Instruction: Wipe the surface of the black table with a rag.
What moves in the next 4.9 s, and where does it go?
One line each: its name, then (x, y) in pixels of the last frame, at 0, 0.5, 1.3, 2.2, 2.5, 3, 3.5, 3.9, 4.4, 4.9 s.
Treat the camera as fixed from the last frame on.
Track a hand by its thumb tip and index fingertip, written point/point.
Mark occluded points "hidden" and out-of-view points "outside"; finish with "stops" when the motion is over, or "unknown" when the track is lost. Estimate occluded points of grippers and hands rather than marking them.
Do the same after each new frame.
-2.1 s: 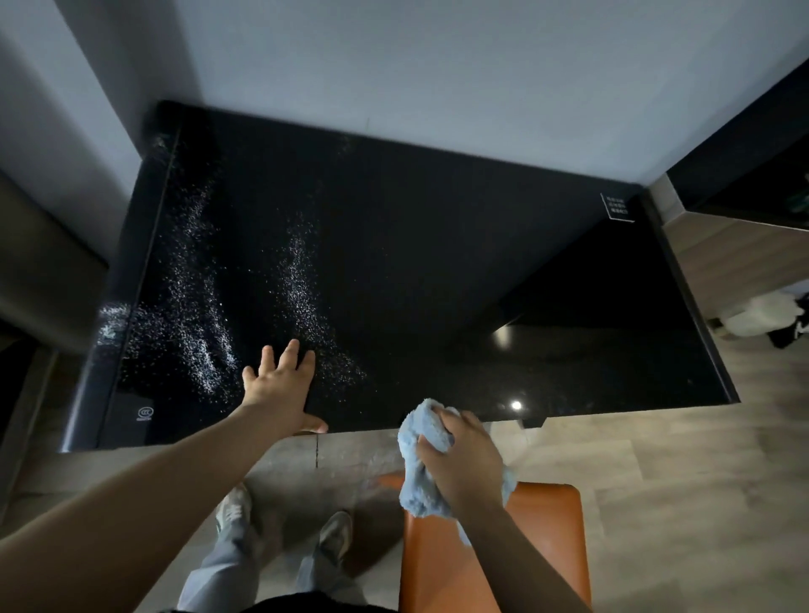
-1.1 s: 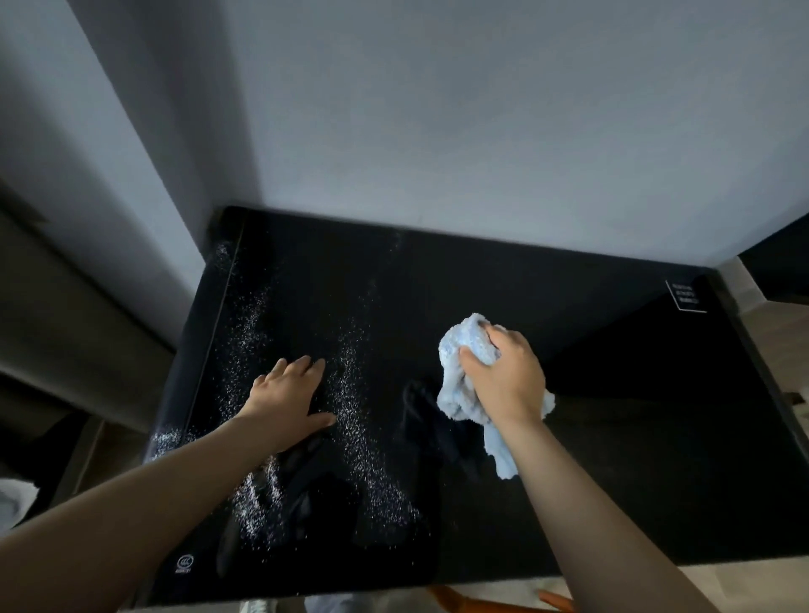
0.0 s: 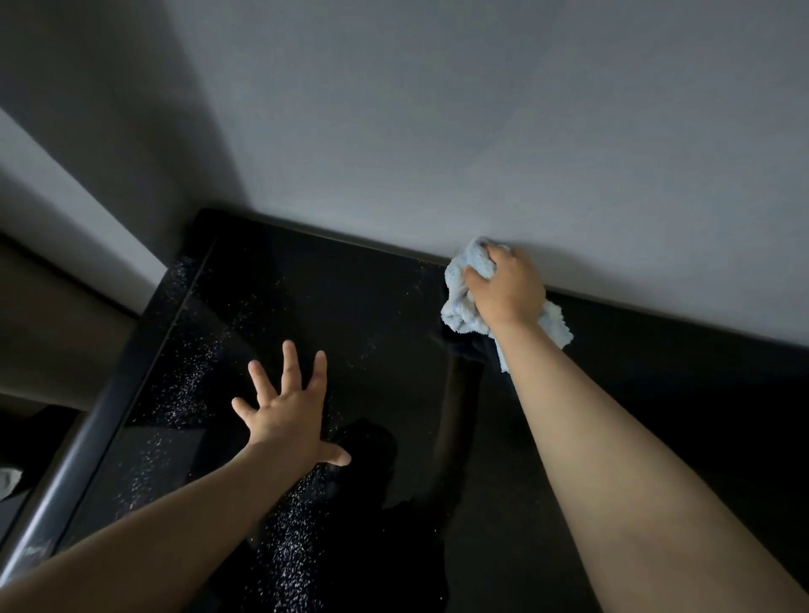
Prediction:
light blue rag: (487, 301) (485, 317) (488, 404) (476, 569) outside outside outside outside outside (448, 374)
left hand: (352, 458)/(318, 350) (351, 459)/(318, 350) (351, 460)/(321, 349) outside/(270, 494) outside/(259, 512) outside/(258, 515) outside/(258, 516) outside/(258, 518) (249, 600)/(246, 470) (277, 460)/(267, 373)
right hand: (473, 266)/(483, 253) (456, 284)/(470, 270) (445, 370)/(465, 352) (429, 524)/(451, 500) outside/(441, 573) outside outside outside outside/(453, 594) (441, 332)/(452, 316)

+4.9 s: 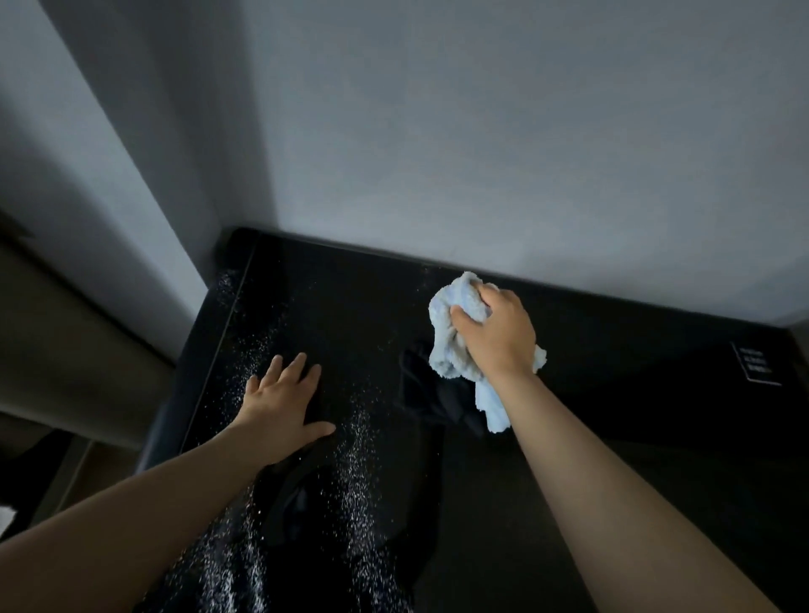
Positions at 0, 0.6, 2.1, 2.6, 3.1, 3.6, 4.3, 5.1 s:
light blue rag: (468, 339) (443, 288) (449, 353) (450, 390) (450, 419) (453, 466) (455, 554) outside
left hand: (337, 423)/(317, 356) (347, 421)/(319, 341) (346, 422)/(319, 342) (347, 437)/(323, 367) (325, 524)/(310, 419) (318, 530)/(310, 417) outside/(302, 491) outside/(304, 503)
right hand: (460, 306)/(466, 296) (427, 259)/(434, 254) (417, 330)/(430, 313) (416, 364)/(431, 345) (414, 393)/(430, 373) (413, 438)/(430, 418) (412, 519)/(430, 494) outside/(425, 602)

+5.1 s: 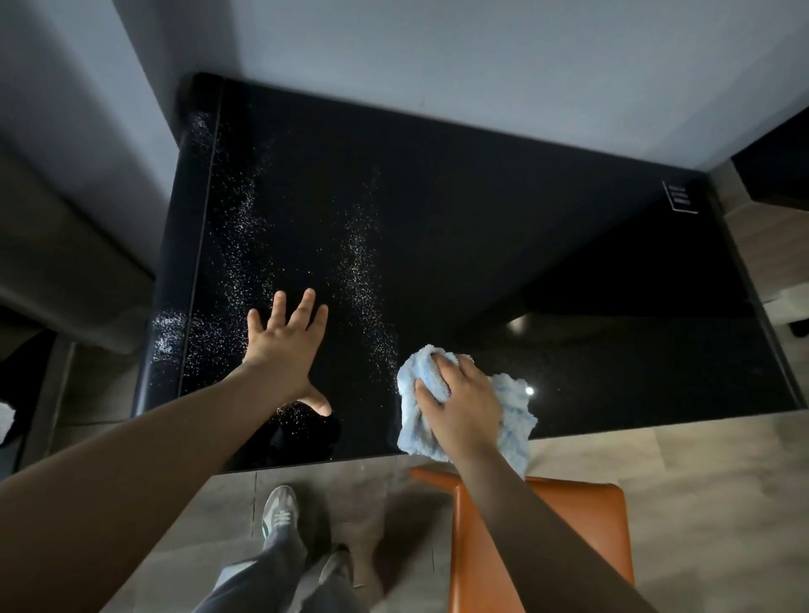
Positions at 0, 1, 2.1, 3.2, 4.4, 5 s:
light blue rag: (455, 408) (449, 531) (430, 192) (381, 137) (395, 184) (400, 211)
left hand: (332, 414)/(322, 301) (332, 415)/(321, 303) (293, 280)/(267, 220) (312, 249)/(270, 169) (311, 251)/(272, 171) (318, 273)/(286, 196)
right hand: (420, 383)/(432, 362) (428, 493)/(435, 459) (422, 147)/(428, 141) (366, 104)/(370, 114) (364, 163)/(372, 150) (367, 191)/(376, 175)

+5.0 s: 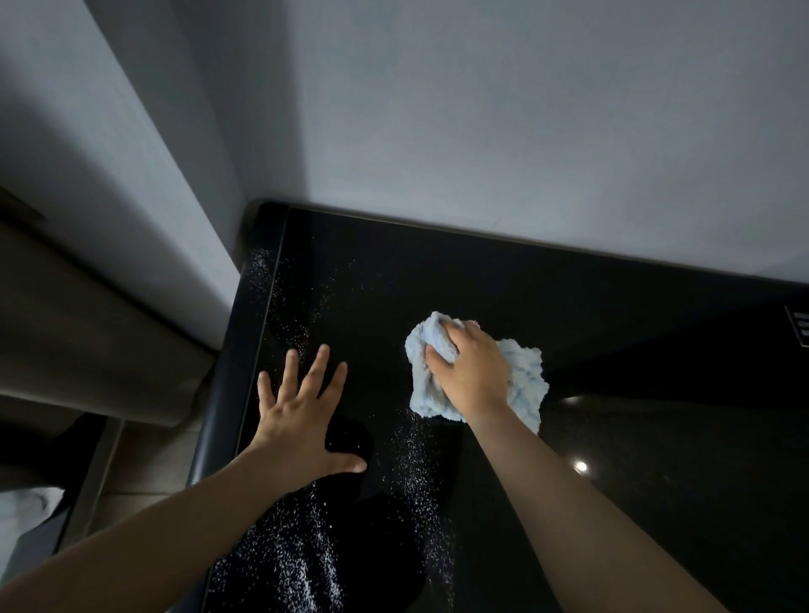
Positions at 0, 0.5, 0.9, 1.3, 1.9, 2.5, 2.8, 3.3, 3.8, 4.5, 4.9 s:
light blue rag: (466, 370) (468, 416) (468, 453) (467, 501) (464, 573) outside outside outside outside (451, 567) (445, 366)
left hand: (368, 462)/(340, 357) (344, 524)/(336, 401) (343, 524)/(336, 400) (342, 524)/(337, 400) outside/(305, 478) outside/(263, 519) outside/(265, 520) outside/(265, 521) outside/(264, 522) (277, 564)/(265, 471) (284, 458)/(267, 372)
right hand: (430, 345)/(441, 322) (427, 391)/(442, 366) (428, 425)/(441, 400) (425, 469)/(441, 437) (420, 535)/(438, 498) outside/(438, 575) outside/(436, 611) outside outside (434, 520)/(456, 472) (432, 325)/(446, 301)

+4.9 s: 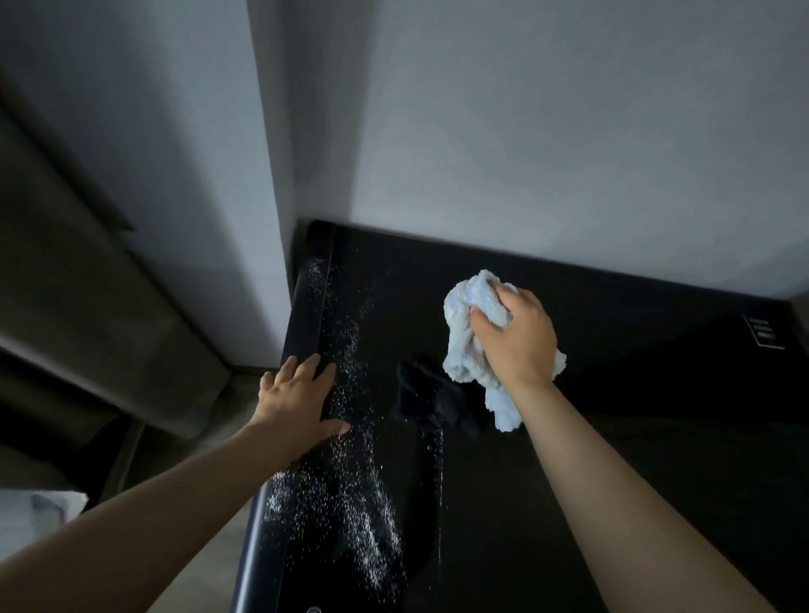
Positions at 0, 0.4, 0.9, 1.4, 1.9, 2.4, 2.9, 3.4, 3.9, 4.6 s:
light blue rag: (485, 340) (458, 274) (441, 264) (442, 275) (446, 301) (450, 328) (455, 359) (457, 388) (459, 429) (458, 494)
left hand: (353, 420)/(333, 352) (367, 384)/(339, 314) (364, 388)/(338, 318) (365, 388)/(339, 319) (364, 390)/(339, 319) (364, 392)/(339, 320) (362, 392)/(340, 319) (368, 424)/(342, 348) (338, 520)/(326, 402) (335, 525)/(325, 405)
right hand: (476, 307)/(484, 289) (452, 243)/(453, 245) (428, 237)/(430, 241) (420, 252)/(426, 257) (422, 282)/(428, 276) (420, 309)/(428, 294) (420, 339)/(429, 322) (421, 367)/(429, 351) (421, 402)/(430, 387) (419, 465)/(431, 442)

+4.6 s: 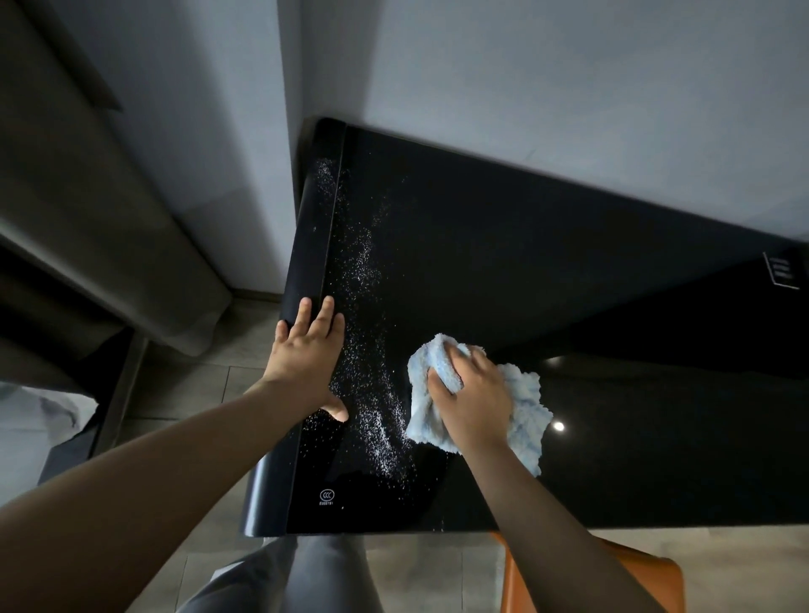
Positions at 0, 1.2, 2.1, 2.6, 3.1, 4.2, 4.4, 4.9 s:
light blue rag: (469, 399) (451, 561) (459, 518) (465, 328) (452, 191) (436, 185) (437, 194) (443, 220)
left hand: (348, 421)/(337, 310) (347, 422)/(338, 311) (346, 420)/(337, 311) (353, 408)/(339, 312) (373, 307)/(333, 239) stops
right hand: (432, 370)/(443, 352) (423, 530)/(431, 497) (453, 479)/(463, 441) (456, 288)/(467, 267) (446, 150)/(445, 152) (412, 160)/(417, 156) (411, 170)/(417, 164) (407, 199)/(415, 185)

